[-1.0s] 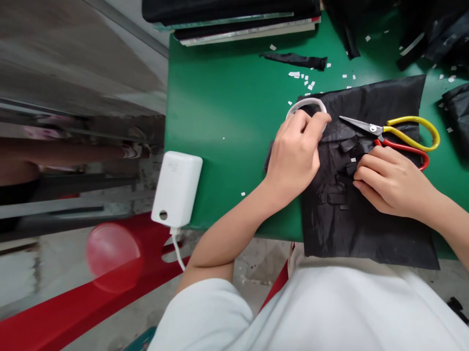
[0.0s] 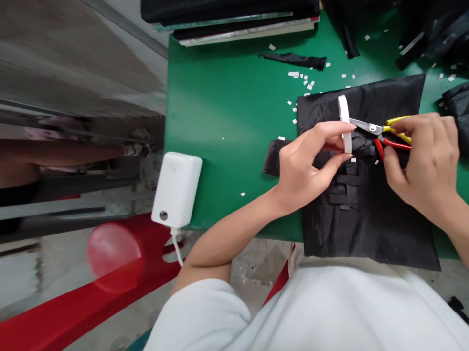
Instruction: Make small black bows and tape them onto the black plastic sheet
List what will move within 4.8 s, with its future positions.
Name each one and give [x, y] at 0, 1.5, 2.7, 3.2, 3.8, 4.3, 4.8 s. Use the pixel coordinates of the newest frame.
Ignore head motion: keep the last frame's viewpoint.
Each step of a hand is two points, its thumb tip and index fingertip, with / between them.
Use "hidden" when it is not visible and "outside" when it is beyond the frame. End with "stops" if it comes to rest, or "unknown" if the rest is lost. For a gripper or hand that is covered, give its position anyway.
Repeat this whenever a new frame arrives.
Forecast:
white tape roll: [344, 124] [332, 111] [339, 117] [337, 114] [300, 110] [292, 118] [295, 121]
scissors with red and yellow handles: [387, 133] [403, 126] [392, 137] [391, 139] [403, 118] stops
left hand: [352, 154]/[355, 133] [342, 138]/[339, 111] [341, 145]/[349, 134] [337, 145]/[346, 135] [307, 134]/[327, 115] [325, 135]/[332, 131] [342, 148]/[347, 151]
right hand: [387, 150]/[387, 132] [375, 159]/[403, 123] [393, 144]/[401, 138] [396, 143]/[408, 147] [402, 135]/[415, 117] [400, 139]/[412, 114] [358, 168]/[353, 160]

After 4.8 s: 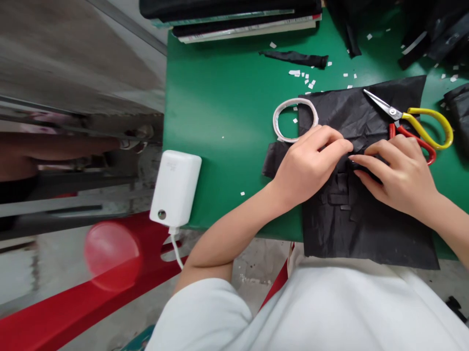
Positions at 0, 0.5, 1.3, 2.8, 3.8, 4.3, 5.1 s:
black ribbon strip: [352, 179] [352, 163] [364, 163] [359, 164] [365, 166] stops
left hand: [343, 148]/[348, 151] [350, 161]/[355, 159] [367, 169]/[359, 160] [361, 164]/[347, 158] [372, 169]/[357, 175] [375, 177]/[361, 180] [370, 169]/[357, 170]
right hand: [359, 169]/[354, 160] [361, 164]/[358, 164] [367, 164]/[368, 169] [362, 170]/[359, 174] [368, 168]/[371, 177] [367, 172]/[369, 185] [370, 168]/[370, 172]

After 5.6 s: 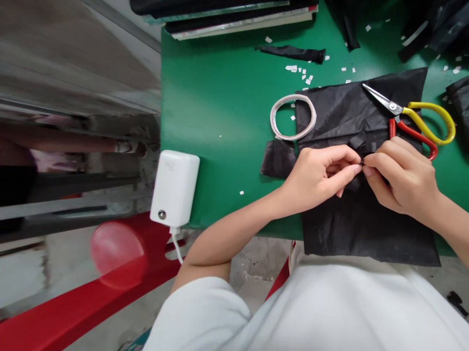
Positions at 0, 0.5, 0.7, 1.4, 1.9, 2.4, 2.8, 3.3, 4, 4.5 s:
black ribbon strip: [361, 169] [362, 172] [362, 172] [358, 160] [354, 154] [358, 158] [367, 161] stops
left hand: [362, 170]/[359, 175] [369, 176]/[360, 176] [369, 173]/[359, 176] [368, 157]/[351, 160] [373, 149]/[345, 151] [375, 156]/[349, 157] [382, 163]/[357, 162] [379, 161]/[359, 158] [377, 166]/[361, 161] [373, 168]/[362, 164]
right hand: [365, 168]/[365, 175] [369, 168]/[368, 180] [369, 167]/[368, 181] [388, 162]/[395, 173] [369, 172]/[371, 176] [363, 177]/[357, 189] [365, 171]/[373, 181] [364, 176]/[372, 185] [364, 167]/[376, 181] [365, 165]/[376, 177]

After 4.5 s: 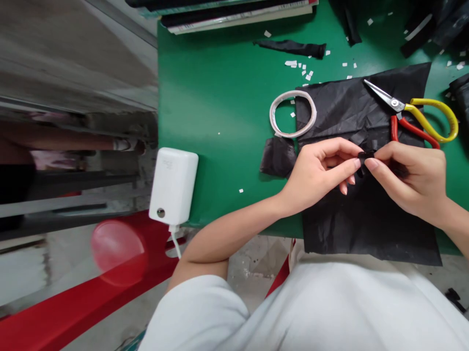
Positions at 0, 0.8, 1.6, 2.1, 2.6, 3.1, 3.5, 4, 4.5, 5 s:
white tape roll: [293, 114] [293, 114] [293, 114] [293, 114] [293, 114] [293, 114] [293, 114] [293, 113] [310, 96] [315, 92]
scissors with red and yellow handles: [406, 111] [406, 111] [406, 111] [406, 111] [406, 111] [406, 111] [406, 111] [405, 111] [411, 105] [404, 121]
black ribbon strip: [365, 158] [369, 158] [361, 157] [337, 131] [351, 136] [355, 140] stops
left hand: [374, 166]/[363, 161] [381, 169]/[362, 167] [383, 168]/[355, 169] [343, 116]/[332, 131] [351, 137]/[345, 143] [354, 141]/[349, 148] [343, 138]/[352, 130] [309, 132]/[311, 128] [323, 116]/[324, 79] [331, 121]/[334, 79]
right hand: [366, 163]/[377, 175] [368, 162]/[376, 168] [364, 173]/[367, 174] [403, 140]/[389, 156] [395, 143]/[384, 164] [395, 142]/[386, 163] [401, 131]/[391, 141] [405, 131]/[421, 115] [407, 138]/[423, 102] [386, 138]/[413, 116]

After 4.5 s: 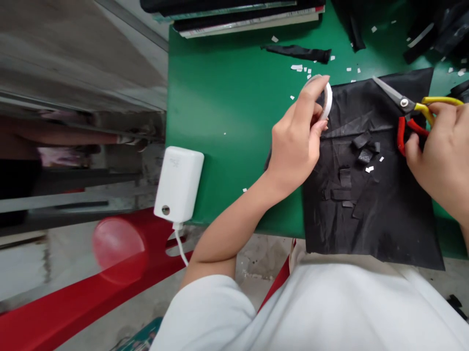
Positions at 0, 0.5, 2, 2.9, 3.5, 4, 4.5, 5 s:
white tape roll: [317, 99] [324, 96] [340, 112] [338, 112] [310, 109] [309, 118] stops
scissors with red and yellow handles: [413, 109] [407, 125] [397, 134] [395, 138] [401, 121] [400, 118] [400, 119] [405, 118]
black ribbon strip: [361, 205] [361, 205] [361, 205] [361, 205] [361, 205] [361, 205] [361, 205] [368, 168]
left hand: [328, 119]/[330, 83] [336, 123]/[340, 83] [355, 139]/[356, 133] [355, 140]/[356, 134] [321, 132]/[342, 124] [338, 140]/[346, 128] [345, 173]/[358, 162] [373, 168]/[365, 151]
right hand: [410, 141]/[425, 106] [389, 141]/[415, 120] [389, 148]/[405, 127] [405, 146]/[408, 140] [408, 135]/[415, 114] [400, 137]/[411, 113] [398, 133]/[408, 112] [367, 171]/[362, 170]

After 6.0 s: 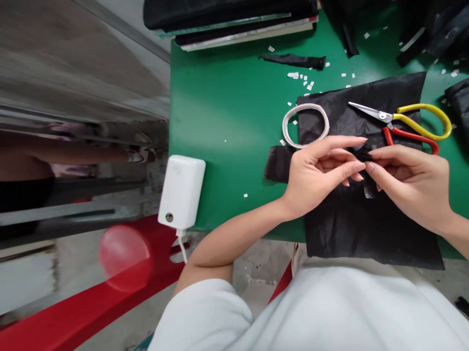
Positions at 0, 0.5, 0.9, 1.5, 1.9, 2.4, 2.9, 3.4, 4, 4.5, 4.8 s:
left hand: [369, 167]/[364, 145] [373, 164]/[344, 156] [373, 165]/[339, 159] [374, 167]/[349, 160] [372, 162]/[352, 159] [374, 161]/[356, 165] [378, 171]/[353, 170] [382, 180]/[358, 174] [383, 185]/[362, 179] [383, 182]/[363, 179] [377, 176]/[361, 176]
right hand: [367, 166]/[363, 162] [369, 167]/[355, 167] [367, 170]/[351, 173] [365, 175]/[360, 186] [361, 172]/[358, 176] [365, 167]/[365, 177] [370, 165]/[373, 168] [365, 174]/[368, 177] [369, 175]/[369, 187] [369, 175]/[368, 186] [376, 169]/[376, 174]

